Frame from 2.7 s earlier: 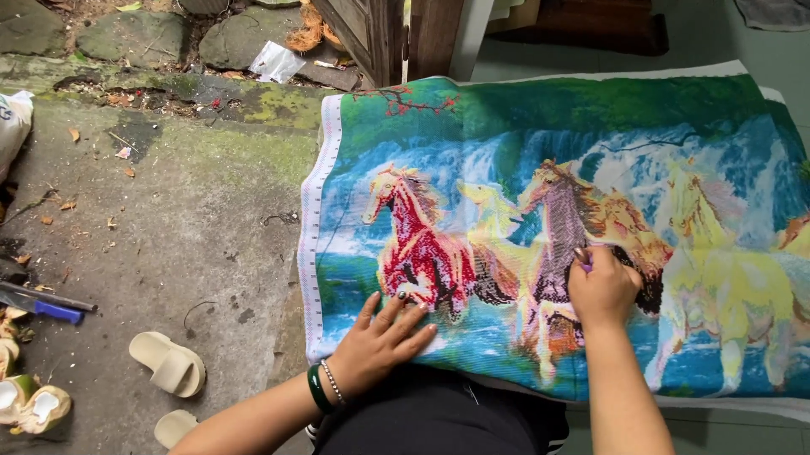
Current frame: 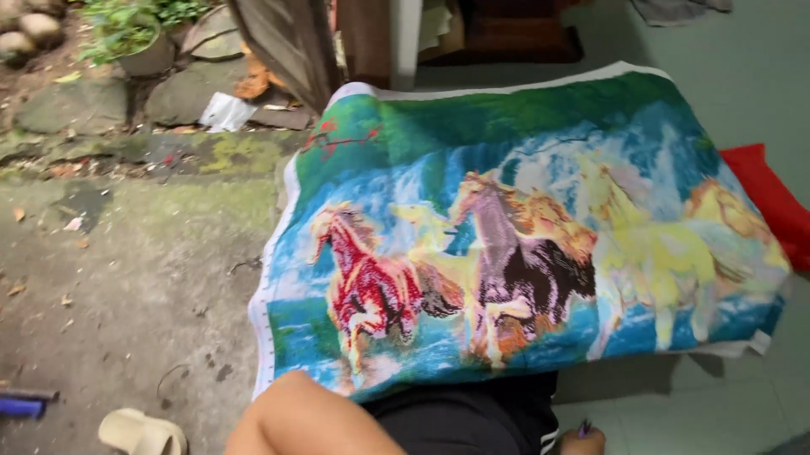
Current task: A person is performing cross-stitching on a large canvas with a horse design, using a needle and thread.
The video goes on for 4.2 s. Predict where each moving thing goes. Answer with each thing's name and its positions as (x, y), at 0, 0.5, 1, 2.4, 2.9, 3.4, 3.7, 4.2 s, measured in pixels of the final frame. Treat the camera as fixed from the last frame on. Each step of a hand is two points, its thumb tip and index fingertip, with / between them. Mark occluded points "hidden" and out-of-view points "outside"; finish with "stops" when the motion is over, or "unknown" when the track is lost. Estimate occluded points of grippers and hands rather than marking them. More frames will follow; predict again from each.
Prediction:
purple thread snips: hidden (581, 431) outside stops

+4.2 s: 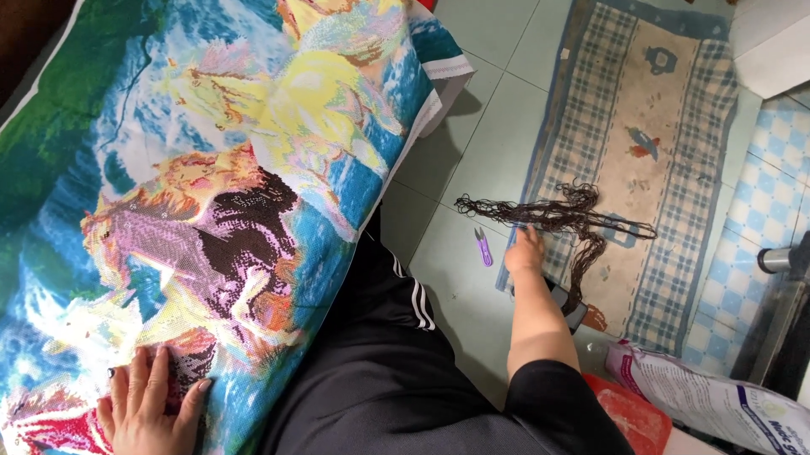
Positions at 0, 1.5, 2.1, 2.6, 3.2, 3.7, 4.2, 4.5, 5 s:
bundle of dark brown thread: (563, 216) (569, 214) (548, 232) stops
single strand of dark thread: hidden hidden hidden (422, 241) (428, 234) (423, 234) (398, 273) (365, 326) (290, 325)
left hand: (206, 387)/(161, 348) (206, 387)/(160, 348) (219, 388)/(173, 346) (330, 375)/(321, 319) (267, 362)/(225, 308) (267, 363)/(225, 310) (327, 378)/(303, 294) (383, 363)/(388, 347) (228, 433)/(238, 443)
right hand: (521, 251)/(518, 228) (519, 220)/(519, 229) (492, 227)/(460, 176) (459, 226)/(415, 194) (604, 129)/(628, 136) (450, 242)/(452, 233) (417, 254)/(418, 258) (331, 294)/(332, 293) (338, 193)/(335, 193)

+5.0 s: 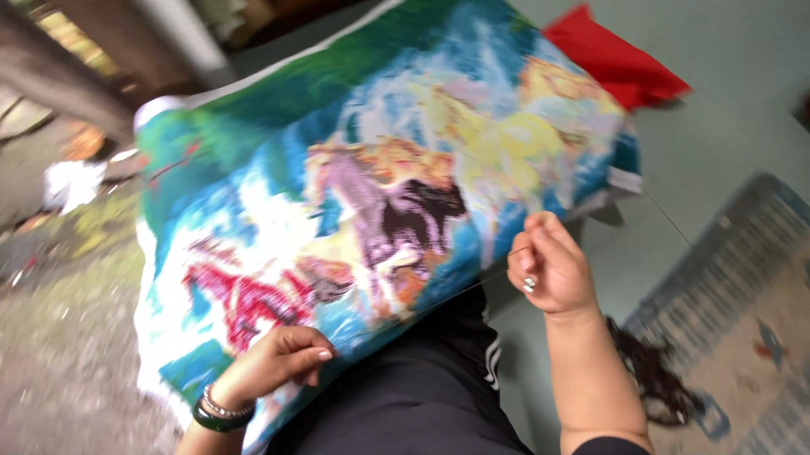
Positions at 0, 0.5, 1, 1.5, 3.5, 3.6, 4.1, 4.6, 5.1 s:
single strand of dark thread: (437, 303) (379, 288) (333, 308) (335, 323) hidden hidden (342, 282) (372, 297) (368, 291)
left hand: (331, 353)/(329, 367) (179, 352)/(188, 353) (339, 361)/(330, 272) (346, 386)/(351, 397) outside (67, 381)/(50, 359) (347, 254)/(357, 255) (304, 225)/(309, 226) (310, 216)/(320, 211)
right hand: (536, 231)/(534, 230) (552, 222)/(544, 212) (398, 306)/(367, 296) (386, 378)/(379, 379) unknown

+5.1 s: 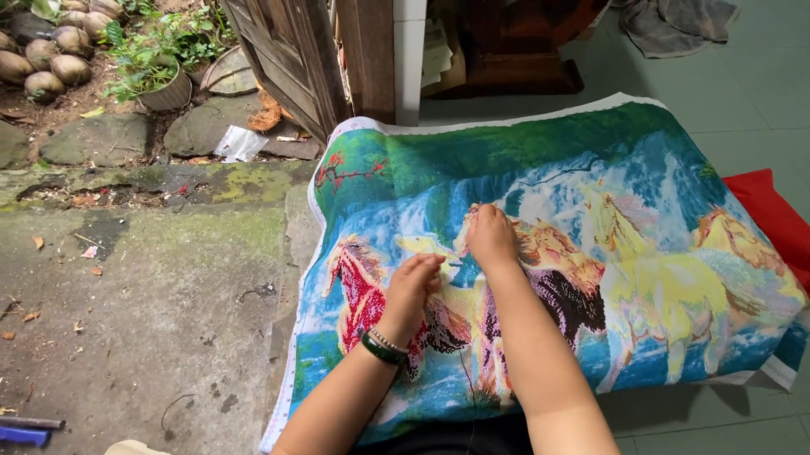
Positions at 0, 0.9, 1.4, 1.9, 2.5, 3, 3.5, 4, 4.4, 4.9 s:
single strand of dark thread: (461, 354) (454, 306) (455, 321) (463, 327) (468, 313) stops
sewing needle: hidden (448, 232) (489, 224) (520, 222) (495, 223) (479, 228) (475, 235) (478, 238) stops
left hand: (436, 262)/(445, 260) (446, 233)/(450, 230) (451, 234)/(454, 234) (471, 227)/(475, 220) (464, 229)/(470, 223) (465, 231)/(473, 227) (457, 229)/(472, 233) (459, 233)/(475, 236) stops
right hand: (479, 220)/(481, 221) (443, 237)/(446, 237) (504, 231)/(504, 234) (545, 216)/(541, 217) (504, 220)/(506, 224) (489, 232)/(481, 232) (483, 239)/(476, 237) stops

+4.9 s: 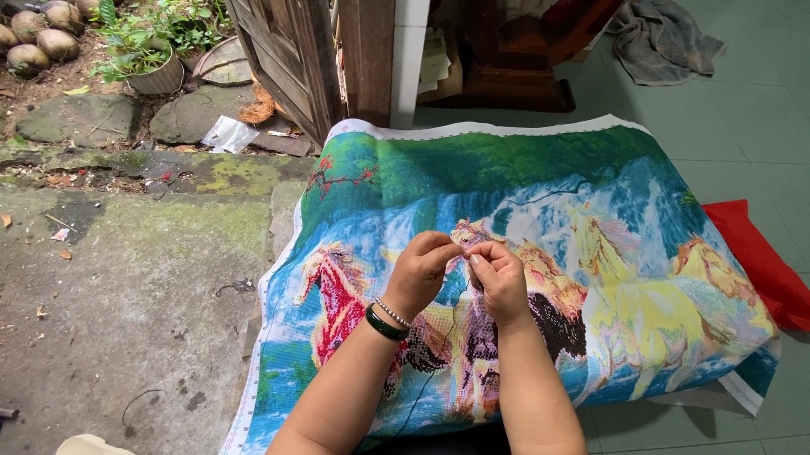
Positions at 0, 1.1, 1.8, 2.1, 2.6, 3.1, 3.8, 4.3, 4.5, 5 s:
single strand of dark thread: (451, 329) (450, 329) (450, 330) (451, 329) (446, 328) (444, 327) (425, 374) stops
left hand: (446, 247)/(462, 253) (444, 247)/(461, 255) (443, 246)/(461, 254) (445, 246)/(461, 251) (464, 252)/(463, 243) (453, 249)/(453, 240) (458, 253)/(459, 247) stops
right hand: (473, 255)/(467, 254) (471, 257)/(466, 255) (470, 258)/(465, 255) (472, 256)/(466, 254) (472, 249)/(464, 238) (465, 255)/(461, 236) (472, 262)/(477, 240) stops

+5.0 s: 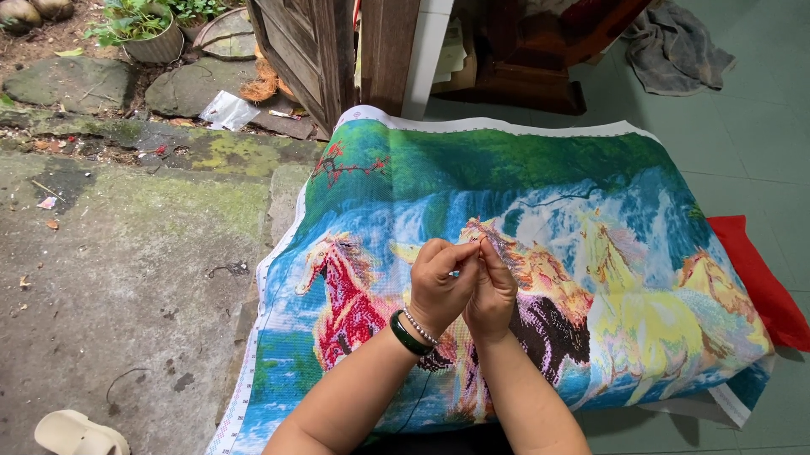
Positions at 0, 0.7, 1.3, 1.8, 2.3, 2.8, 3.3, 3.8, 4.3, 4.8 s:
single strand of dark thread: (428, 377) (427, 378) (427, 379) (427, 380) (427, 379) (432, 338) (437, 327) (437, 326) (434, 332) (423, 377)
sewing needle: (481, 243) (482, 242) (481, 244) (475, 242) (475, 247) (463, 245) (470, 246) stops
left hand: (472, 252)/(477, 245) (474, 254)/(480, 248) (472, 252)/(479, 247) (468, 249)/(474, 246) (470, 251)/(476, 249) (453, 243)/(463, 239) (455, 248)/(461, 239) (448, 250)/(470, 250) (455, 255)/(473, 254) (456, 253)/(473, 250)
right hand: (478, 263)/(485, 242) (476, 266)/(482, 240) (473, 268)/(482, 238) (469, 273)/(479, 238) (478, 260)/(481, 240) (468, 253)/(467, 245) (471, 254)/(473, 239) (463, 259)/(472, 244) (525, 240)/(508, 227) (468, 252)/(467, 249)

